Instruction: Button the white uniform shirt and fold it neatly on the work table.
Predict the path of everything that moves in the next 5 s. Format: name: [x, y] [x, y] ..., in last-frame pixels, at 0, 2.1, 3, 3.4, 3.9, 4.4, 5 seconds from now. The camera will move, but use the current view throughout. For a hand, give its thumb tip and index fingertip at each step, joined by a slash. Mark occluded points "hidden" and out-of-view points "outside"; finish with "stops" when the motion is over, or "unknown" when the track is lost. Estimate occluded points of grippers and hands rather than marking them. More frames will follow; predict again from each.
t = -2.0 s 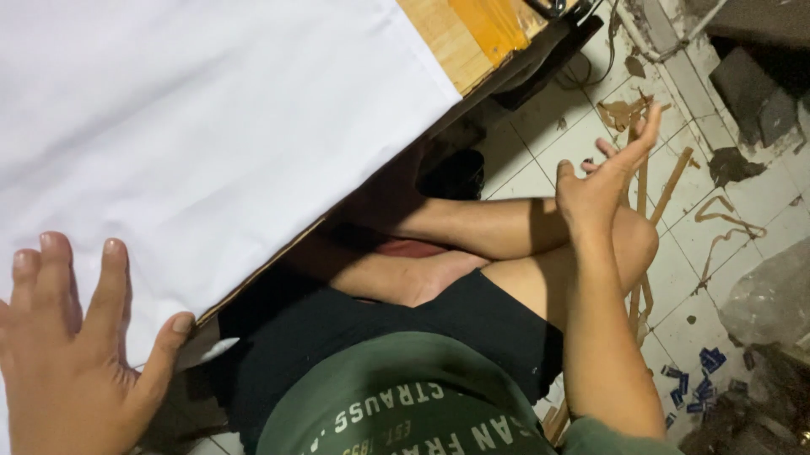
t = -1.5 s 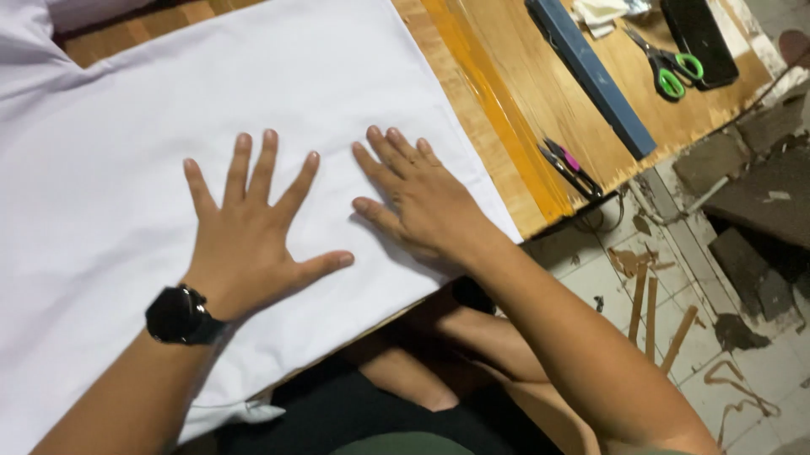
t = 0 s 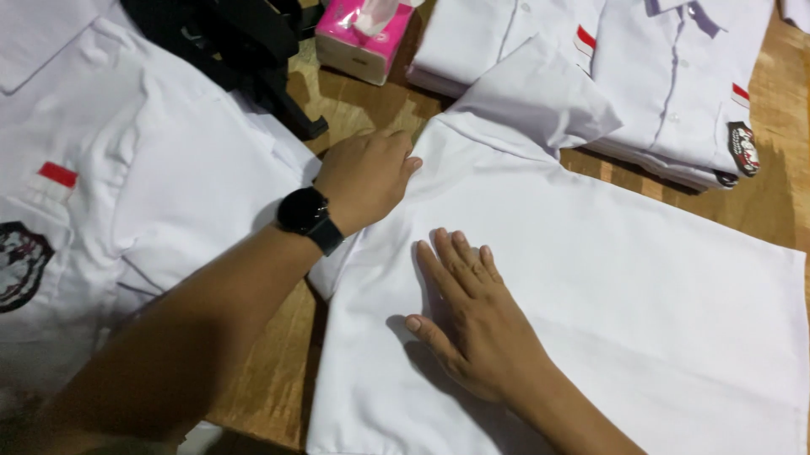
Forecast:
white uniform shirt: [538, 310] [566, 319] [566, 319] [566, 319] [566, 319] [566, 319] [553, 366]
right hand: [412, 319]/[427, 241] outside outside/[790, 432] [765, 352]/[784, 313] outside/[732, 424] outside outside

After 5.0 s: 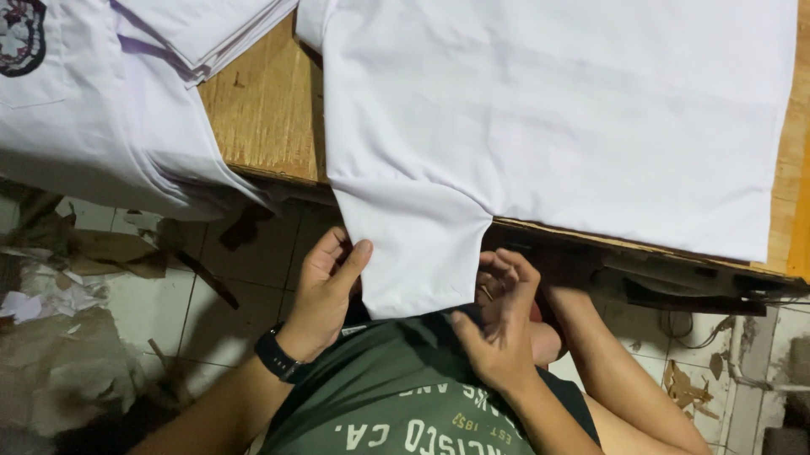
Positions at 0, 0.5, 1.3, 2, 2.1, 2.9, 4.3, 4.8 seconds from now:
white uniform shirt: [551, 76] [557, 84] [566, 100] [549, 114] [551, 114] [570, 118] [571, 107] [558, 107]
left hand: [367, 244]/[372, 237] [412, 284]/[405, 266] [492, 217]/[513, 177] [496, 193]/[516, 142] [496, 194]/[517, 142] [465, 272]/[476, 278] [479, 219]/[476, 223] [500, 207]/[489, 219]
right hand: [455, 305]/[494, 252] [482, 285]/[503, 262] [477, 274]/[489, 268] [484, 310]/[465, 275] [489, 301]/[463, 275] [477, 292]/[457, 276] [475, 271]/[485, 232] [489, 221]/[486, 222]

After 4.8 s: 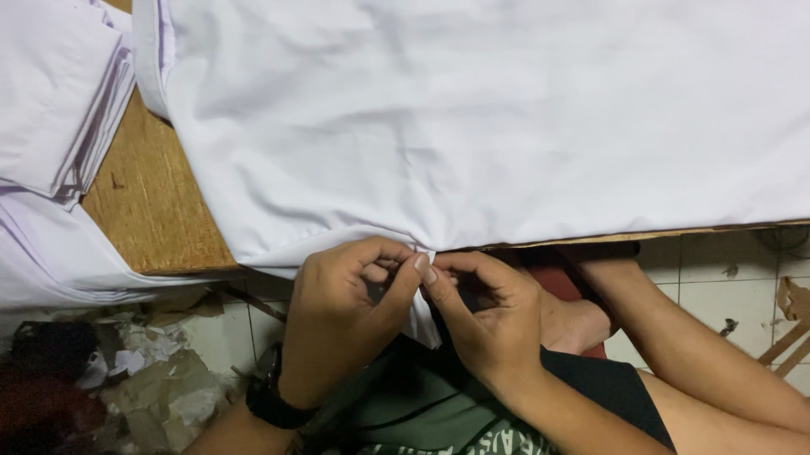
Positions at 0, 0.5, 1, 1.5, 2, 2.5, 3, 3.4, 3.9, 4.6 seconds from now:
white uniform shirt: [481, 88] [491, 84] [507, 82] [499, 83] [515, 78] [524, 69] [503, 57] [496, 45] outside outside
left hand: [422, 260]/[421, 270] [415, 254]/[418, 250] [406, 246]/[421, 259] [417, 246]/[417, 252] [431, 268]/[418, 247] [405, 260]/[419, 251] [407, 256]/[414, 243] [406, 246]/[407, 213] [443, 144]/[442, 150] [430, 109]/[446, 117]
right hand: [424, 270]/[425, 267] [430, 267]/[427, 262] [431, 272]/[428, 265] [426, 270]/[426, 264] [426, 264]/[425, 256] [452, 253]/[452, 245] [434, 243]/[422, 241] [426, 220]/[433, 217] [483, 147]/[474, 115] [462, 111]/[461, 115]

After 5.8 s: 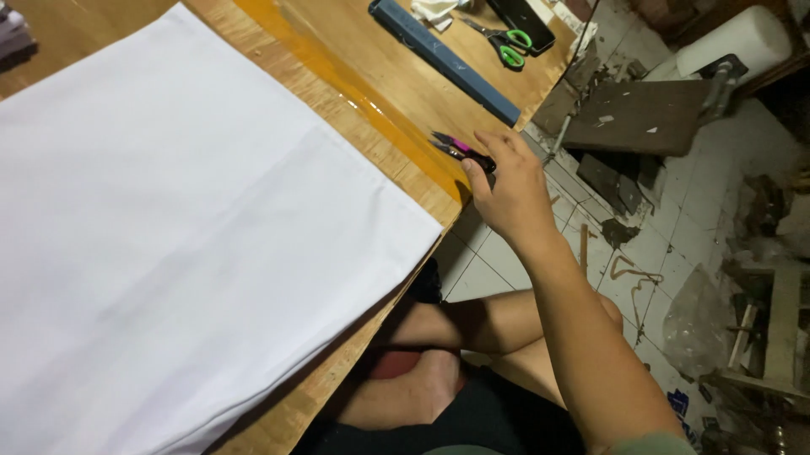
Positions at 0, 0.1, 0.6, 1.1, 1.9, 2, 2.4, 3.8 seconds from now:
white uniform shirt: [146, 259] [150, 257] [58, 345] [82, 339] [68, 356] [67, 359] [66, 361] [66, 365]
black and pink thread snips: [464, 152] [466, 153] [460, 143] [229, 378] [164, 450] [163, 451] [162, 454] [170, 454]
left hand: [174, 411]/[174, 399] [185, 397]/[185, 387] outside/[129, 454] outside outside outside outside outside
right hand: [462, 163]/[472, 131] [464, 166]/[477, 127] [478, 162]/[473, 143] [229, 388]/[218, 358] outside/[146, 437] outside/[146, 438] outside/[145, 443] outside/[150, 449]

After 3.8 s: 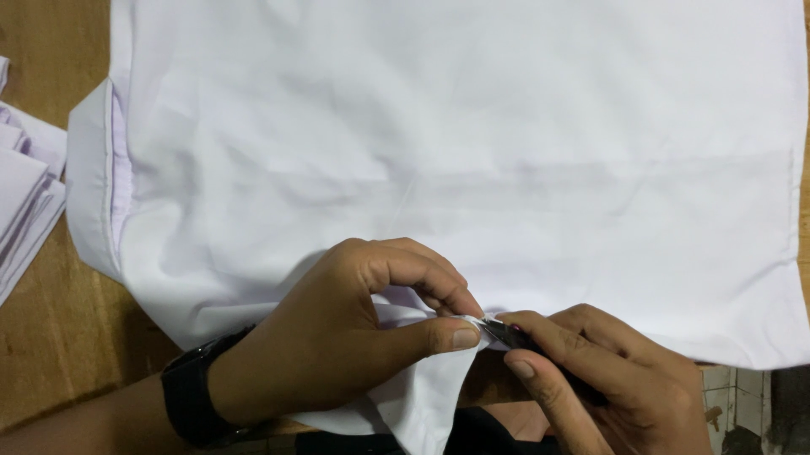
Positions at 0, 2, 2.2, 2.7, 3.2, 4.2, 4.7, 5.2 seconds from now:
white uniform shirt: [449, 177] [475, 173] stops
black and pink thread snips: [521, 340] outside outside outside stops
left hand: [472, 335]/[476, 325] [286, 372]/[331, 326] unknown
right hand: [514, 355]/[502, 316] outside outside [596, 341]/[625, 258] outside outside [665, 118]/[740, 23] [681, 271]/[757, 179]

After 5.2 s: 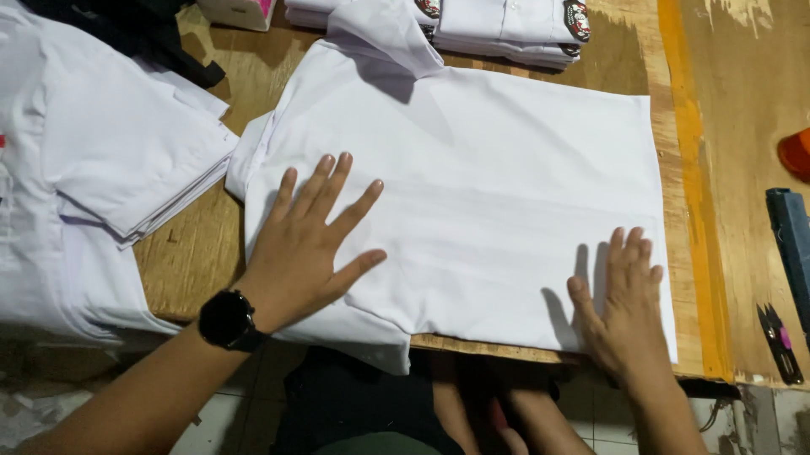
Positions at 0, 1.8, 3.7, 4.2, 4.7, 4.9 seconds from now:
white uniform shirt: [449, 209] [434, 207] [411, 187] [400, 210] [419, 207] [425, 214]
right hand: [575, 277]/[624, 228] [650, 239]/[665, 244] [655, 222]/[654, 224] [679, 215]/[672, 217] [669, 201]/[697, 195] [582, 244]/[607, 198]

